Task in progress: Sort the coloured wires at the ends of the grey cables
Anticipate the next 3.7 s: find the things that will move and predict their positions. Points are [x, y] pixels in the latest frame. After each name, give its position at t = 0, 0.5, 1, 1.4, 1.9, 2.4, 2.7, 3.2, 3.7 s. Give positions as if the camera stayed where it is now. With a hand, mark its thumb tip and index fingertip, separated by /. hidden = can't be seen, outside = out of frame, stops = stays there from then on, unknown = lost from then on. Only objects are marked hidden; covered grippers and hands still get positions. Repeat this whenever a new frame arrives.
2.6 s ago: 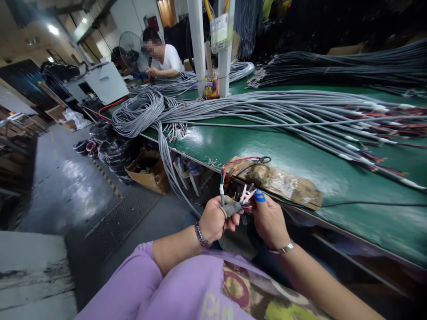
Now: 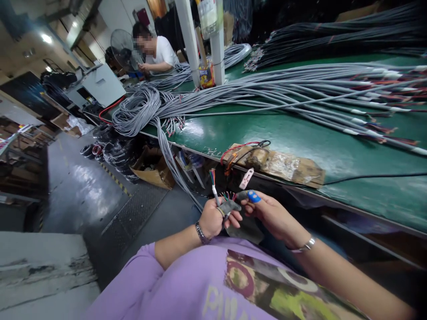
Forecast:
bunch of grey cables with coloured wire ends: [220, 200] [218, 198] [218, 200] [220, 200] [221, 201] [220, 200] [223, 193] [227, 189] [225, 192]
left hand: [237, 201]/[237, 209] [232, 197]/[231, 205] [233, 199]/[231, 208] [236, 201]/[234, 210] [237, 202]/[234, 213] [235, 200]/[233, 211] [242, 194]/[240, 206] [247, 191]/[244, 201] [245, 195]/[242, 206]
right hand: [245, 193]/[241, 201] [236, 199]/[240, 204] [231, 196]/[237, 203] [231, 196]/[231, 192] [230, 196]/[232, 191] [245, 186]/[246, 188] [249, 174]/[245, 185] [255, 167]/[241, 176] [258, 169]/[244, 179]

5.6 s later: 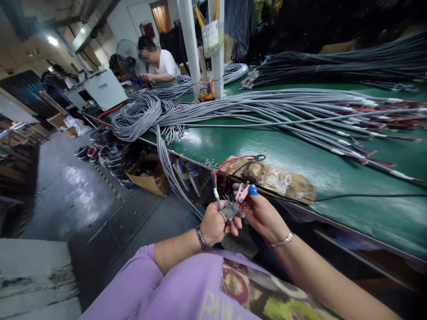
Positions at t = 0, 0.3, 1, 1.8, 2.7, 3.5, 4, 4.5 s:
left hand: [239, 204]/[237, 215] [240, 203]/[238, 214] [242, 209]/[238, 220] [242, 204]/[241, 215] [247, 216]/[240, 226] [239, 212]/[236, 221] [238, 212]/[234, 221] [235, 209]/[231, 218]

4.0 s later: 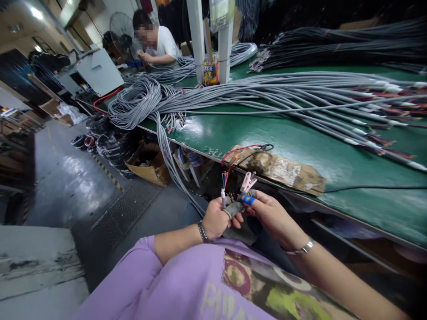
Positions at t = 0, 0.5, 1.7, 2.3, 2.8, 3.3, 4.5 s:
bunch of grey cables with coloured wire ends: [224, 201] [223, 200] [221, 198] [221, 197] [225, 192] stops
left hand: [243, 202]/[237, 211] [239, 200]/[235, 209] [239, 200]/[234, 207] [241, 198]/[236, 206] [244, 192]/[239, 199] [246, 194]/[240, 202] [245, 193]/[242, 202]
right hand: [240, 197]/[242, 201] [240, 198]/[244, 204] [238, 200]/[242, 203] [257, 178]/[247, 187] [259, 174]/[243, 185] unknown

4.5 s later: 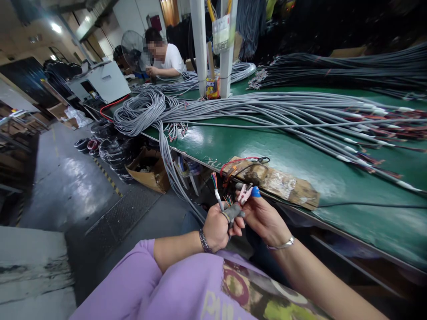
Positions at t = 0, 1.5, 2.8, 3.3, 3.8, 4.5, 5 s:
bunch of grey cables with coloured wire ends: [223, 204] [221, 208] [219, 203] [224, 204] [223, 209] [236, 214] [227, 207]
left hand: [241, 204]/[239, 213] [237, 210]/[233, 218] [237, 204]/[235, 213] [242, 203]/[240, 210] [240, 208]/[239, 216] [236, 218]/[238, 218] [237, 212]/[234, 213]
right hand: [252, 187]/[238, 193] [250, 213]/[242, 214] [255, 186]/[243, 196] [253, 185]/[243, 196] [255, 185]/[241, 193] [254, 186]/[241, 192] [256, 186]/[245, 195]

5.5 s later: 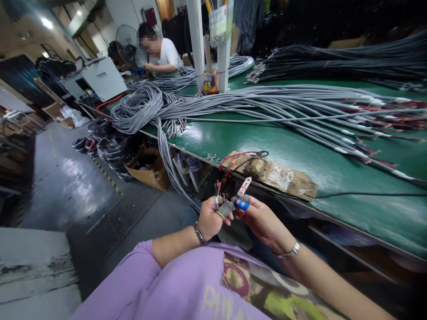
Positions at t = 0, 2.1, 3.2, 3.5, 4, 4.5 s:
left hand: [233, 202]/[230, 211] [239, 195]/[237, 204] [240, 196]/[237, 201] [240, 198]/[236, 202] [238, 201]/[235, 207] [243, 200]/[239, 207]
right hand: [237, 203]/[238, 206] [254, 178]/[234, 189] [255, 179]/[239, 185] [254, 178]/[239, 184] [250, 182]/[240, 186] [253, 179]/[237, 185]

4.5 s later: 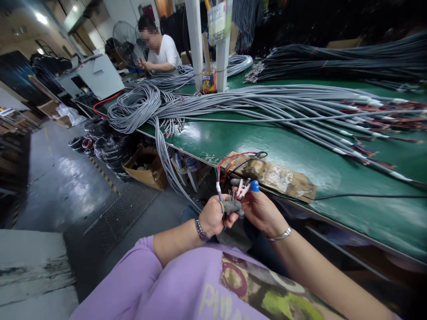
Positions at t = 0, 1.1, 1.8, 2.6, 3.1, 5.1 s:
bunch of grey cables with coloured wire ends: [222, 198] [219, 203] [226, 214] [232, 221] [222, 215] [222, 200]
left hand: [242, 202]/[237, 208] [237, 208]/[231, 214] [247, 226]/[236, 232] [253, 236]/[241, 240] [242, 219]/[233, 227] [241, 202]/[235, 208]
right hand: [251, 180]/[235, 186] [248, 194]/[240, 199] [237, 221]/[238, 221] [245, 221]/[247, 221] [247, 215]/[242, 216] unknown

